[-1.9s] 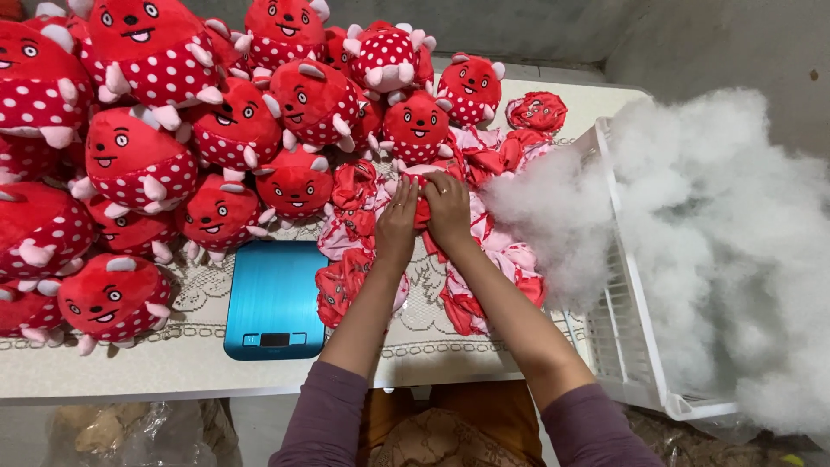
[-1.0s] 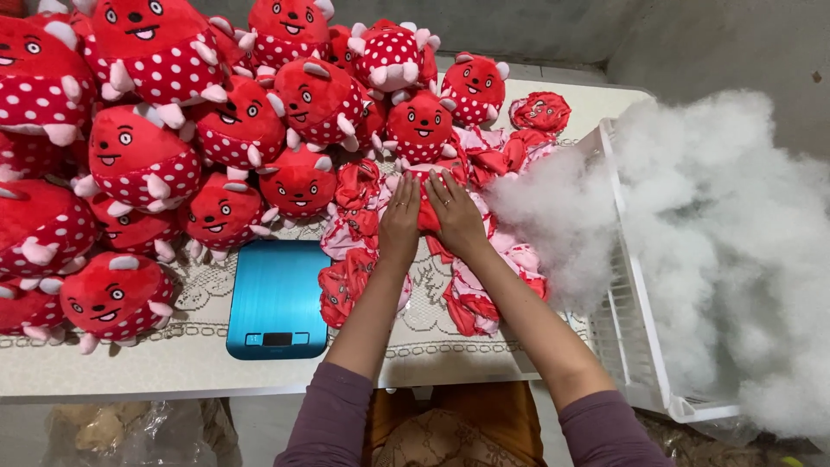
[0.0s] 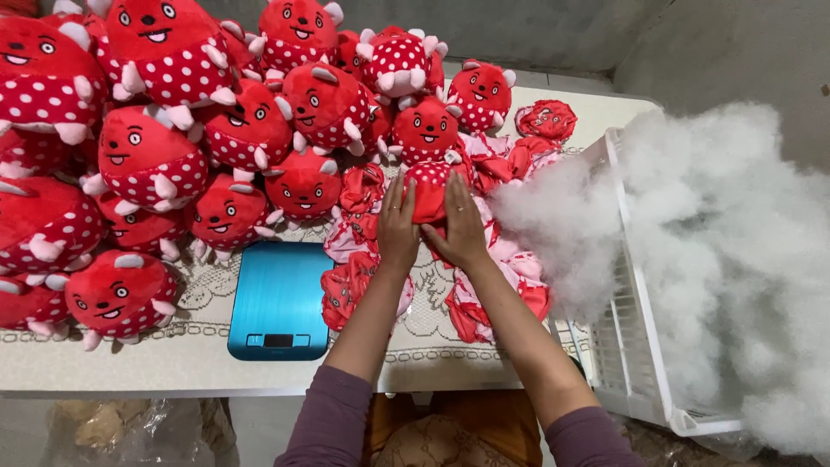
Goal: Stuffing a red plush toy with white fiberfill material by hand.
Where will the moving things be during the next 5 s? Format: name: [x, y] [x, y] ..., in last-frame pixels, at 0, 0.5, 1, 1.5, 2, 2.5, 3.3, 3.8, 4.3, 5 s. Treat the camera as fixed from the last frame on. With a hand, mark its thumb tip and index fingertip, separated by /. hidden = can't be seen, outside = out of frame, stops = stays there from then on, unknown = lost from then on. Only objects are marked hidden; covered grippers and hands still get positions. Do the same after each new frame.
left hand: [414, 209]/[415, 181] [428, 214]/[432, 185] [427, 211]/[428, 200] [424, 208]/[430, 183] [423, 209]/[430, 198] [423, 210]/[431, 196] [418, 208]/[419, 206] [419, 207]/[428, 197] stops
right hand: [422, 221]/[445, 177] [441, 207]/[436, 196] [439, 215]/[435, 184] [435, 211]/[429, 181] [447, 206]/[436, 198] [448, 206]/[436, 196] [436, 213]/[448, 208] [435, 216]/[433, 202] [434, 211]/[436, 207] [430, 216]/[434, 212]

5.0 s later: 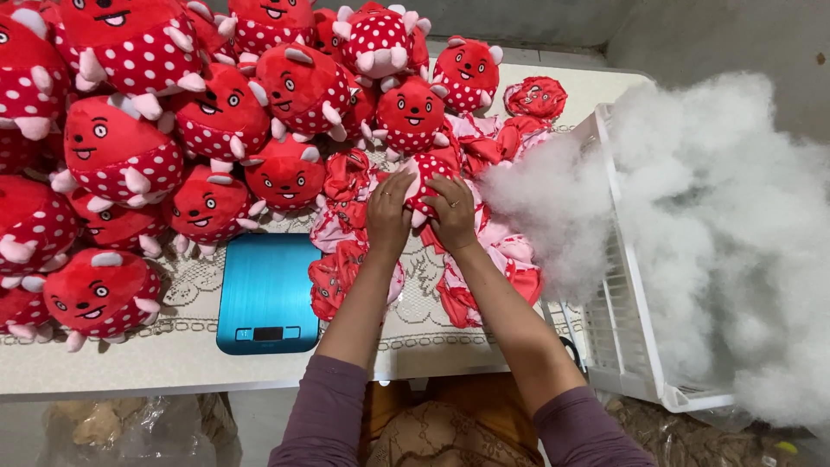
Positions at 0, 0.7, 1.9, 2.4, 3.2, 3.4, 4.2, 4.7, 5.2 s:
right hand: [419, 201]/[423, 198] [422, 203]/[424, 199] [426, 195]/[428, 196] [412, 205]/[416, 177] [410, 205]/[414, 189] [421, 199]/[429, 196] [421, 205]/[424, 193] [404, 211]/[417, 188] [423, 197]/[430, 185]

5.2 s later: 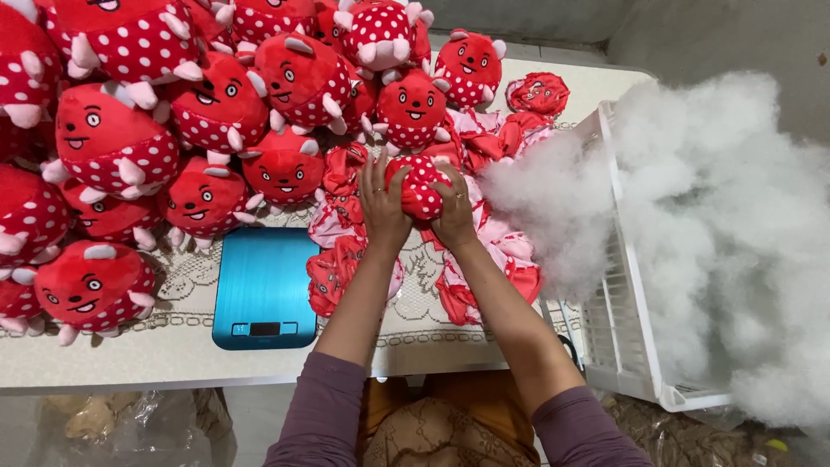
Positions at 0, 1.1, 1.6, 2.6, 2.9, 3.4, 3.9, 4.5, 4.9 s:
left hand: [401, 189]/[409, 166] [407, 190]/[411, 170] [411, 189]/[414, 172] [423, 189]/[404, 164] [421, 187]/[397, 158] [419, 196]/[414, 160] stops
right hand: [422, 194]/[430, 183] [434, 188]/[434, 167] [435, 183]/[428, 166] [437, 183]/[444, 165] [428, 189]/[437, 159] [421, 188]/[433, 167] [426, 193]/[436, 158] [423, 187]/[428, 178] [417, 188]/[414, 168]

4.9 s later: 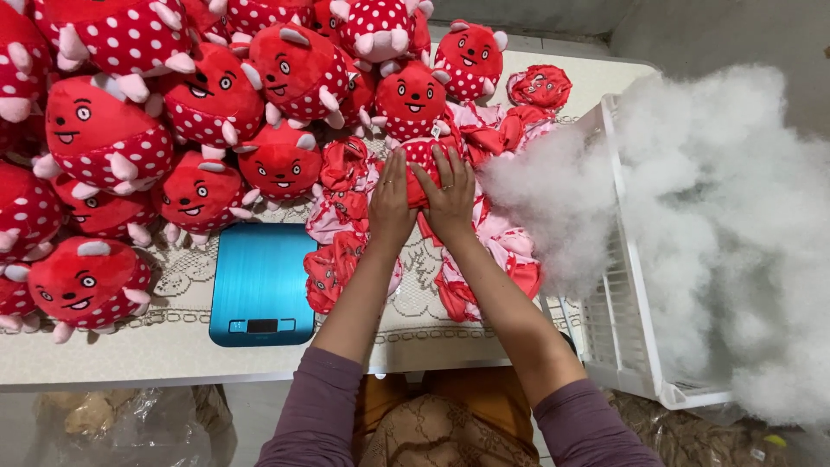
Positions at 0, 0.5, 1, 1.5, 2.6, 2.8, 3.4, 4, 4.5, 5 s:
left hand: [419, 190]/[405, 153] [419, 189]/[408, 151] [403, 179]/[424, 159] [455, 195]/[475, 147] [462, 171]/[465, 158] [457, 173]/[457, 172] [451, 174]/[451, 170] [439, 174]/[435, 168] [424, 197]/[425, 146] [415, 177]/[416, 146]
right hand: [415, 183]/[412, 163] [418, 185]/[411, 164] [480, 174]/[471, 146] [461, 191]/[463, 181] [463, 183]/[479, 149] [476, 184]/[473, 161] [458, 181]/[451, 155] [498, 180]/[496, 153] [451, 181]/[445, 168] [425, 195]/[416, 183]

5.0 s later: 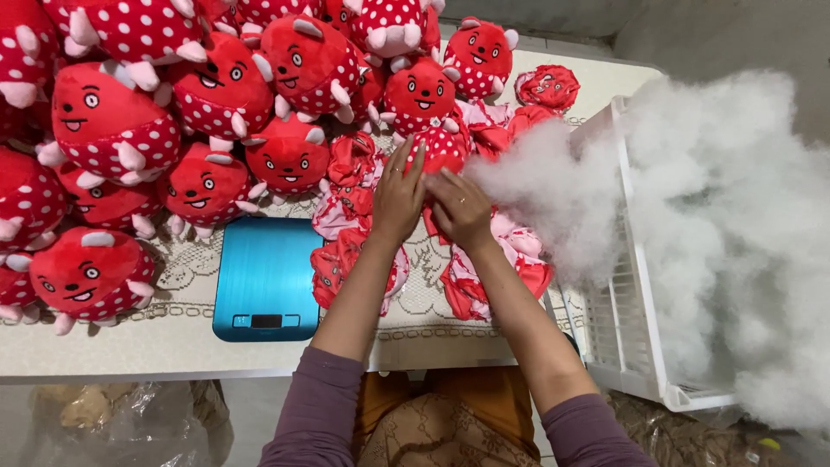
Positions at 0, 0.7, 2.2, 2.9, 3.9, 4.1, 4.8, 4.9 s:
left hand: [423, 175]/[425, 144] [428, 181]/[433, 161] [417, 174]/[419, 154] [417, 183]/[421, 146] [420, 177]/[421, 151] [421, 177]/[421, 149] [452, 194]/[452, 163] [452, 189]/[451, 158]
right hand: [433, 194]/[424, 181] [453, 184]/[463, 158] [425, 173]/[419, 159] [434, 171]/[433, 143] [436, 171]/[429, 152] [444, 172]/[432, 145] [458, 175]/[454, 171] [456, 178]/[450, 173]

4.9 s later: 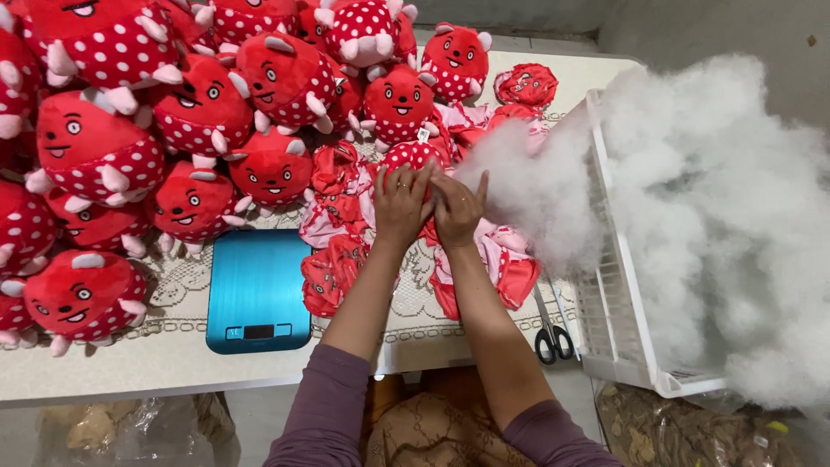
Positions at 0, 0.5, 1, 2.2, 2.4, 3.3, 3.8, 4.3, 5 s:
left hand: [436, 192]/[431, 161] [418, 186]/[414, 178] [413, 186]/[408, 177] [401, 177]/[396, 156] [407, 182]/[404, 157] [392, 178]/[382, 152] [402, 177]/[396, 151] [404, 179]/[401, 153] [409, 183]/[406, 158]
right hand: [438, 181]/[431, 176] [441, 183]/[435, 160] [470, 189]/[481, 150] [401, 172]/[395, 162] [406, 151]/[399, 142] [400, 171]/[403, 162] [402, 160]/[394, 145] [405, 146]/[407, 150] [414, 159]/[409, 157]

